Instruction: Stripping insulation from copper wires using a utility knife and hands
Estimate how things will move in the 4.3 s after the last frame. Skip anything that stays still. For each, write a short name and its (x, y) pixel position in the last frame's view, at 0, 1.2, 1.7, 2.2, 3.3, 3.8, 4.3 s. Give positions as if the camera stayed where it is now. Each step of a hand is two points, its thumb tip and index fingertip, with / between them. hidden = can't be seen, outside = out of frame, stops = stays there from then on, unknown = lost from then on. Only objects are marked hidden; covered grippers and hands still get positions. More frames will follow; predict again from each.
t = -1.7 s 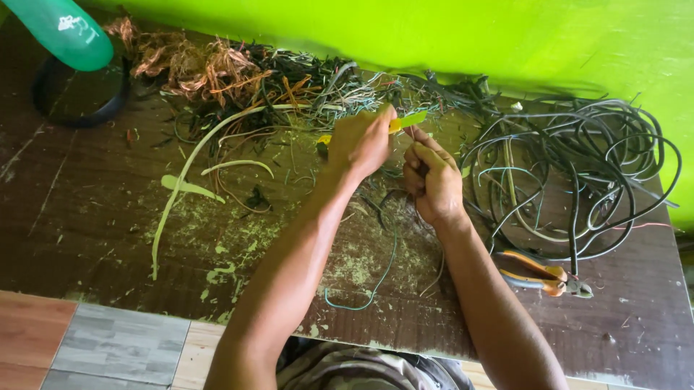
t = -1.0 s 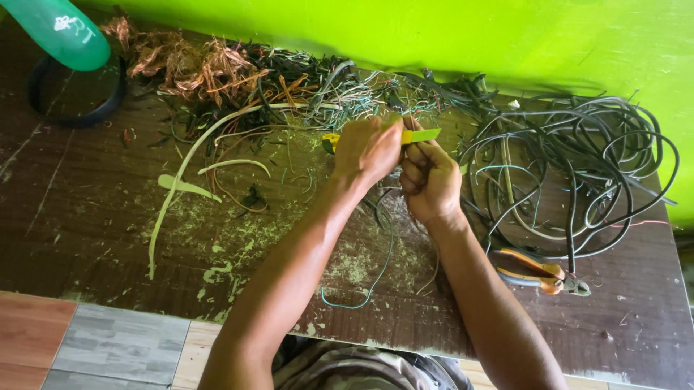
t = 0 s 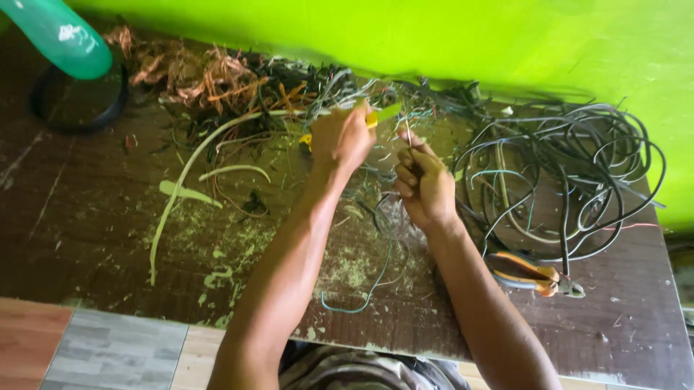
yellow utility knife: (371, 119) (388, 127) (384, 127) (392, 136) (393, 138) (383, 140) (362, 214)
thin white insulated copper wire: (413, 152) (412, 165) (412, 158) (407, 160) (407, 158) (415, 161) (430, 152)
thin teal wire: (368, 300) (368, 300) (368, 300) (368, 300) (368, 300) (368, 300) (352, 300)
left hand: (364, 118)/(366, 118) (379, 134)/(372, 136) (378, 126)/(389, 112) (389, 132)/(388, 131) (384, 121)/(383, 133) (374, 135)/(375, 145) (351, 225)/(361, 215)
right hand: (415, 151)/(403, 128) (415, 149)/(408, 132) (416, 149)/(403, 137) (410, 148)/(403, 136) (412, 148)/(403, 132) (421, 149)/(415, 134) (441, 145)/(442, 124)

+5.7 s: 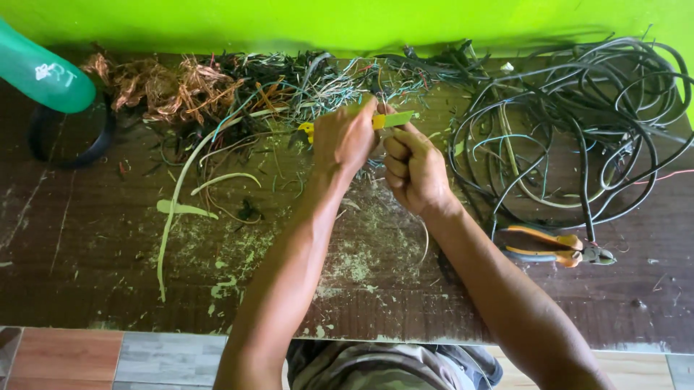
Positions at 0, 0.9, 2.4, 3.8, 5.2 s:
yellow utility knife: (378, 121) (341, 109) (363, 117) (374, 121) (383, 118)
thin white insulated copper wire: (395, 141) (400, 140) (383, 157) (399, 138) (396, 135)
left hand: (373, 103)/(375, 109) (341, 105)/(347, 96) (381, 114)/(381, 117) (369, 123)/(372, 115) (372, 109)/(372, 111)
right hand: (399, 131)/(387, 106) (405, 135)/(391, 105) (385, 141)/(377, 151) (403, 131)/(392, 119) (404, 133)/(392, 109)

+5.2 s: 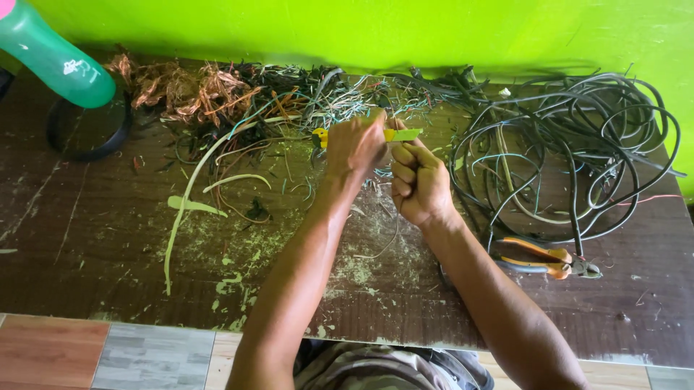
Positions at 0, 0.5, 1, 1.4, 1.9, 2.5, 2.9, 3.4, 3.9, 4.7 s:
yellow utility knife: (387, 134) (359, 119) (380, 131) (382, 134) (379, 127) (380, 135) (370, 126) (369, 129) (358, 115) (360, 117)
thin white insulated copper wire: (400, 149) (400, 144) (400, 144) (391, 146) (391, 147) (390, 144) (392, 142) (404, 137) (395, 136) (386, 138)
left hand: (377, 126)/(377, 128) (361, 127)/(368, 111) (373, 118)/(374, 129) (377, 120)/(372, 128) (374, 115)/(372, 122) (372, 118)/(367, 131) (367, 110)/(365, 123) (371, 129)/(380, 117) (370, 117)/(364, 109) (367, 110)/(366, 109)
right hand: (408, 148)/(397, 126) (404, 145)/(392, 120) (406, 142)/(395, 132) (395, 143)/(386, 121) (397, 143)/(391, 123) (395, 141)/(387, 122) (398, 142)/(391, 128) (410, 137)/(403, 123) (404, 136)/(401, 131) (396, 144)/(385, 132)

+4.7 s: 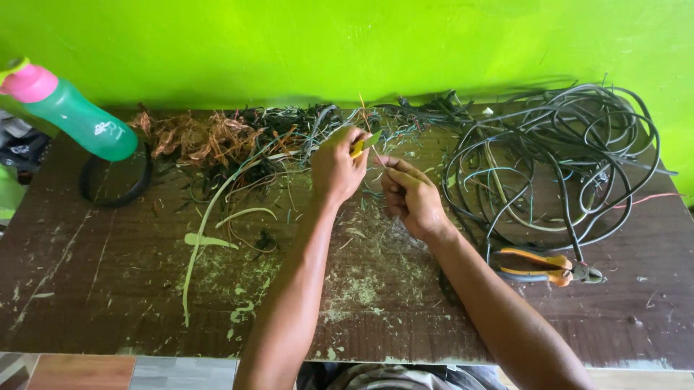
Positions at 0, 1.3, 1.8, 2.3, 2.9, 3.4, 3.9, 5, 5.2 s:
yellow utility knife: (358, 147) (379, 162) (358, 148) (372, 157) (377, 161) (337, 141) (358, 149) (372, 162) (382, 166)
thin white insulated copper wire: (383, 165) (390, 167) (393, 166) (389, 169) (391, 166) (394, 163) (392, 164) (394, 169) (396, 171)
left hand: (364, 141)/(363, 140) (371, 149)/(367, 161) (356, 155)/(364, 144) (369, 154)/(375, 149) (381, 160)/(380, 155) (339, 139)/(333, 145) (368, 142)/(362, 147) (364, 167)/(370, 154) (379, 156)/(381, 150)

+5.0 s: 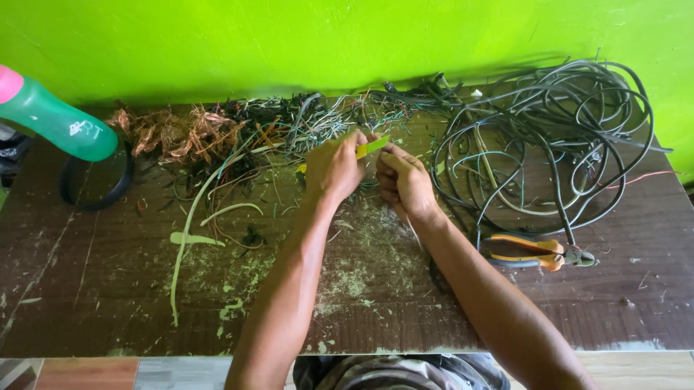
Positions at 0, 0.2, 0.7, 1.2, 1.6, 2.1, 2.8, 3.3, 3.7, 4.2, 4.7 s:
yellow utility knife: (361, 151) (372, 154) (372, 151) (366, 149) (338, 138) (354, 142) (353, 145) (374, 155) (371, 149) (343, 137) (360, 146)
left hand: (353, 157)/(358, 142) (369, 144)/(371, 138) (364, 138)/(359, 152) (359, 135)/(356, 153) (336, 142)/(343, 137) (350, 147)/(352, 143) (342, 145)/(352, 141) (366, 145)/(366, 150) (365, 136)/(360, 147) (344, 145)/(340, 146) (352, 149)/(359, 140)

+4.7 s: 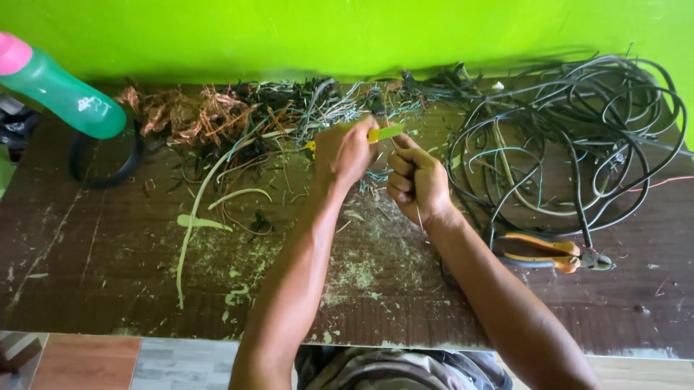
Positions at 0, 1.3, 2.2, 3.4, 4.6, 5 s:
yellow utility knife: (372, 135) (358, 133) (363, 129) (387, 143) (371, 134) (381, 143)
thin white insulated copper wire: (398, 152) (385, 150) (375, 152) (398, 149) (402, 147) (404, 148)
left hand: (364, 138)/(372, 129) (375, 124)/(380, 128) (375, 126)/(365, 132) (379, 125)/(374, 142) (368, 136)/(380, 122) (365, 148)/(380, 134)
right hand: (404, 150)/(392, 130) (390, 158)/(375, 145) (380, 155)/(376, 142) (406, 146)/(392, 125) stops

